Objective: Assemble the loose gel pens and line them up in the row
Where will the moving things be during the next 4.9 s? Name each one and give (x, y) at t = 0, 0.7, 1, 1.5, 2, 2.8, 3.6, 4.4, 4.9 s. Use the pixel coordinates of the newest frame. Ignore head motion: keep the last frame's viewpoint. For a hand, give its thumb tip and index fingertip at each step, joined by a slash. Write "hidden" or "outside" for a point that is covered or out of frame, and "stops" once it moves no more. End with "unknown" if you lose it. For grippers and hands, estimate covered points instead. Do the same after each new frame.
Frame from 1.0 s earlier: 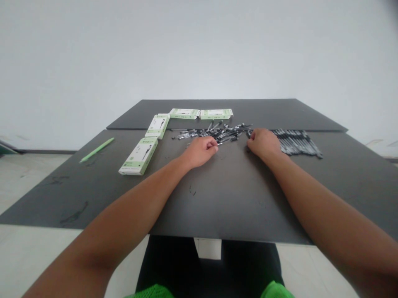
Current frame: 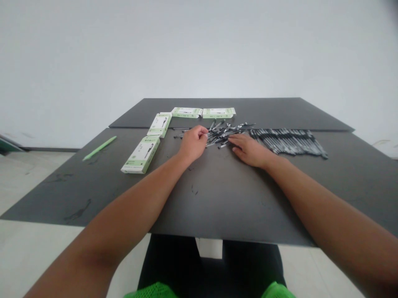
clear pen barrel with black grip: hidden (227, 151) (222, 154) (222, 150) (222, 147) (214, 144) (211, 144) (211, 146) (216, 145)
left hand: (205, 136)/(208, 134) (210, 141)/(213, 139) (216, 146)/(218, 142) (220, 153)/(224, 149) (219, 150)/(222, 148) (212, 144)/(214, 143) (209, 145)/(212, 142) (210, 150)/(211, 147) (219, 148)/(217, 144)
right hand: (234, 149)/(225, 142) (228, 151)/(225, 154) (225, 153)/(223, 157) (225, 152)/(222, 154) (229, 151)/(221, 146) (237, 148)/(226, 137) (228, 154)/(215, 152) (231, 148)/(226, 146) (230, 139)/(233, 138)

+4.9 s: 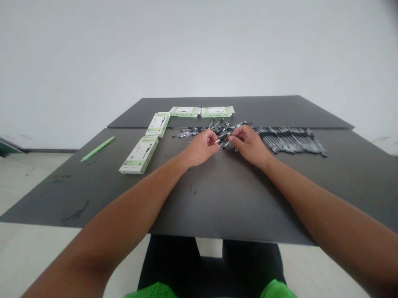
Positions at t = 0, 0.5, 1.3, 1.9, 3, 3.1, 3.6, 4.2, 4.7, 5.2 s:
thin gel ink refill: (228, 137) (235, 130) (243, 127) (245, 124) (229, 137) (229, 137) (229, 138) (239, 130) (248, 127) (238, 137)
right hand: (229, 138)/(232, 137) (234, 131)/(234, 128) (245, 123)/(248, 119) (244, 124)/(247, 120) (233, 141)/(228, 131) (232, 142)/(227, 132) (231, 143)/(226, 133) (245, 133)/(241, 124) (254, 128)/(251, 123) (240, 143)/(233, 141)

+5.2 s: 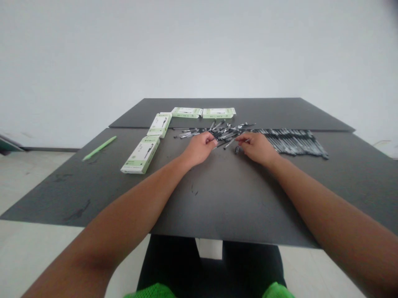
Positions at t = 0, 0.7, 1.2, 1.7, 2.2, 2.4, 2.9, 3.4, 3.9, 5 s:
left hand: (216, 142)/(214, 145) (211, 139)/(209, 143) (210, 137)/(209, 144) (205, 134)/(204, 140) (204, 136)/(205, 139) (208, 136)/(207, 140) (208, 138)/(210, 139) (208, 139)/(210, 139) (210, 144)/(221, 138) (214, 144)/(220, 142)
right hand: (241, 144)/(234, 142) (250, 138)/(243, 126) (244, 146)/(236, 129) (241, 149)/(228, 136) (237, 151)/(223, 137) (229, 148)/(220, 132) (227, 149)/(220, 139) (232, 147)/(226, 134) (240, 142)/(236, 128) (242, 138)/(241, 128)

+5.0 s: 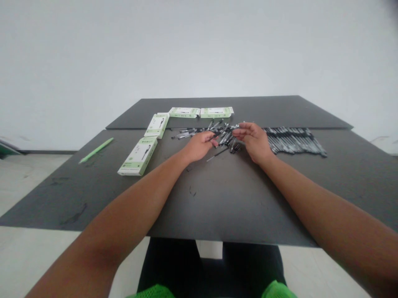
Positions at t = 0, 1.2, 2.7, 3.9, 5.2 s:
small silver pen tip: hidden hidden (221, 142) (231, 136) (232, 136)
left hand: (212, 144)/(218, 142) (212, 141)/(213, 143) (217, 143)/(215, 140) (218, 141)/(218, 149) (218, 143)/(216, 151)
right hand: (240, 137)/(239, 127) (222, 150)/(218, 154) (224, 141)/(222, 140) (228, 136)/(228, 134) (228, 135)/(229, 135)

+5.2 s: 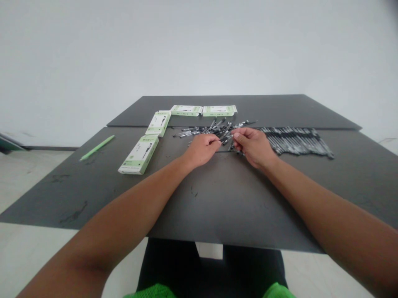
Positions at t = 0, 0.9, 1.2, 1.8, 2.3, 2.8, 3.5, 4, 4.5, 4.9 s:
small silver pen tip: (234, 136) (232, 137) (231, 137) (230, 138) stops
right hand: (230, 135)/(232, 134) (229, 134)/(230, 138) (228, 135)/(230, 139) (229, 136)/(231, 141) (229, 135)/(233, 144) (227, 142)/(229, 137) (226, 139)/(232, 145) (226, 142)/(230, 140) (226, 140)/(231, 145) (226, 143)/(229, 140)

